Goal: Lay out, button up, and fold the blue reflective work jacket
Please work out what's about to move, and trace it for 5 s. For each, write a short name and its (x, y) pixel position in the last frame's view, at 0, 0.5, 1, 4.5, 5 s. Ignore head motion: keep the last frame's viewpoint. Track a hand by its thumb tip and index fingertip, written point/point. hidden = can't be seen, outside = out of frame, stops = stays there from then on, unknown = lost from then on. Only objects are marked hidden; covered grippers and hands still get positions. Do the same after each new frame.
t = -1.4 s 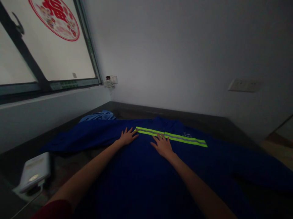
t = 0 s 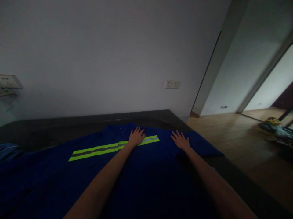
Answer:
blue reflective work jacket: (130, 173) (130, 173) (133, 173) (121, 186) (121, 187)
left hand: (145, 134)/(144, 130) (152, 133)/(152, 129) (173, 144)/(174, 143) (181, 175)/(186, 164) (177, 164)/(180, 152)
right hand: (172, 137)/(172, 132) (165, 139)/(164, 134) (189, 145)/(188, 140) (107, 130)/(103, 124) (88, 182)/(94, 169)

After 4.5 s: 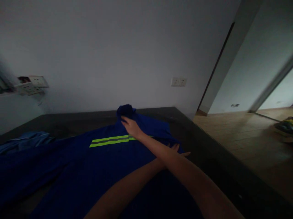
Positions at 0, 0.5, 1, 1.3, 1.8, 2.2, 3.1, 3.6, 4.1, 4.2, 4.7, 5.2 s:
blue reflective work jacket: (133, 167) (132, 168) (131, 170) (128, 170) (131, 169) (135, 167) (137, 166) (134, 170) (127, 171) stops
left hand: (184, 164)/(190, 155) (181, 154)/(185, 144) (135, 145)/(139, 140) (100, 144)/(99, 139) (99, 140)/(98, 137) (158, 133)/(160, 130) (171, 129)/(169, 124) (138, 138)/(140, 133) (112, 147)/(112, 139) (112, 147)/(112, 139) (112, 145)/(113, 138) (114, 149)/(115, 140)
right hand: (121, 122)/(117, 117) (107, 162)/(110, 154) (127, 141)/(123, 138) (173, 144)/(166, 136) (179, 146)/(175, 146) (180, 152)/(171, 145) (181, 155)/(174, 147) (161, 131)/(161, 126) (157, 132)/(160, 127) (157, 132)/(160, 127) (160, 126)/(161, 123) (156, 133)/(158, 127)

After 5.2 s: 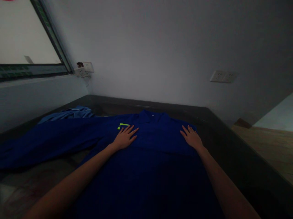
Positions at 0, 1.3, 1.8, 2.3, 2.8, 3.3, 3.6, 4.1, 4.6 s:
blue reflective work jacket: (144, 159) hidden hidden (135, 156) (141, 156) (139, 158) (138, 159) (141, 162) (142, 162)
right hand: (181, 132)/(183, 127) (113, 139)/(116, 132) (113, 139)/(116, 132) (113, 138)/(116, 131) (154, 106)/(150, 111) (158, 124)/(157, 122) (173, 109)/(173, 107) (195, 139)/(196, 137) (195, 144)/(200, 133)

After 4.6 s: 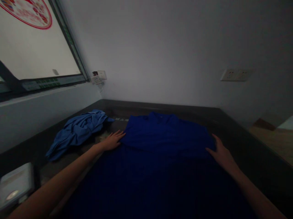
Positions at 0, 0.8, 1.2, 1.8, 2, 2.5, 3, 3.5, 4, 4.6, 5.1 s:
left hand: (118, 143)/(126, 134) (119, 135)/(124, 125) (139, 126)/(140, 122) (128, 124)/(124, 124) (129, 128)/(122, 131) (124, 128)/(123, 128) (113, 145)/(121, 135) (118, 138)/(127, 131) (117, 139)/(126, 132) (132, 127)/(133, 122) (136, 125)/(135, 120)
right hand: (206, 145)/(212, 134) (202, 141)/(201, 136) (191, 147)/(190, 139) (195, 145)/(195, 138) (200, 144)/(201, 140) (194, 148)/(194, 142) (198, 148)/(195, 144) (205, 160)/(191, 149) (198, 160)/(190, 150) (190, 147)/(186, 140) unknown

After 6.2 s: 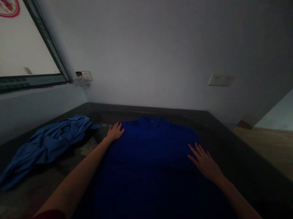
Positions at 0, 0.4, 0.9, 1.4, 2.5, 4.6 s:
blue reflective work jacket: (147, 164) (146, 171) (138, 183) (136, 183) (159, 182) (199, 207)
left hand: (124, 128)/(121, 123) (106, 129)/(107, 126) (58, 206)/(53, 208) outside unknown
right hand: (188, 158)/(189, 146) (187, 153)/(187, 144) (114, 143)/(113, 141) (100, 144)/(108, 133) (132, 128)/(128, 120) (206, 153)/(201, 143)

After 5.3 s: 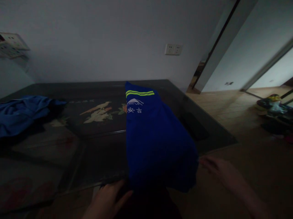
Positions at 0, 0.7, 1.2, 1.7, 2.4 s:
blue reflective work jacket: (156, 137) (157, 140) (155, 141) (148, 142) (145, 141)
left hand: (130, 190)/(131, 185) (145, 188)/(144, 182) (136, 194)/(137, 188) unknown
right hand: (197, 160)/(199, 165) (198, 165)/(192, 160) (187, 166)/(182, 166) (190, 156)/(191, 163) (149, 111)/(150, 107)

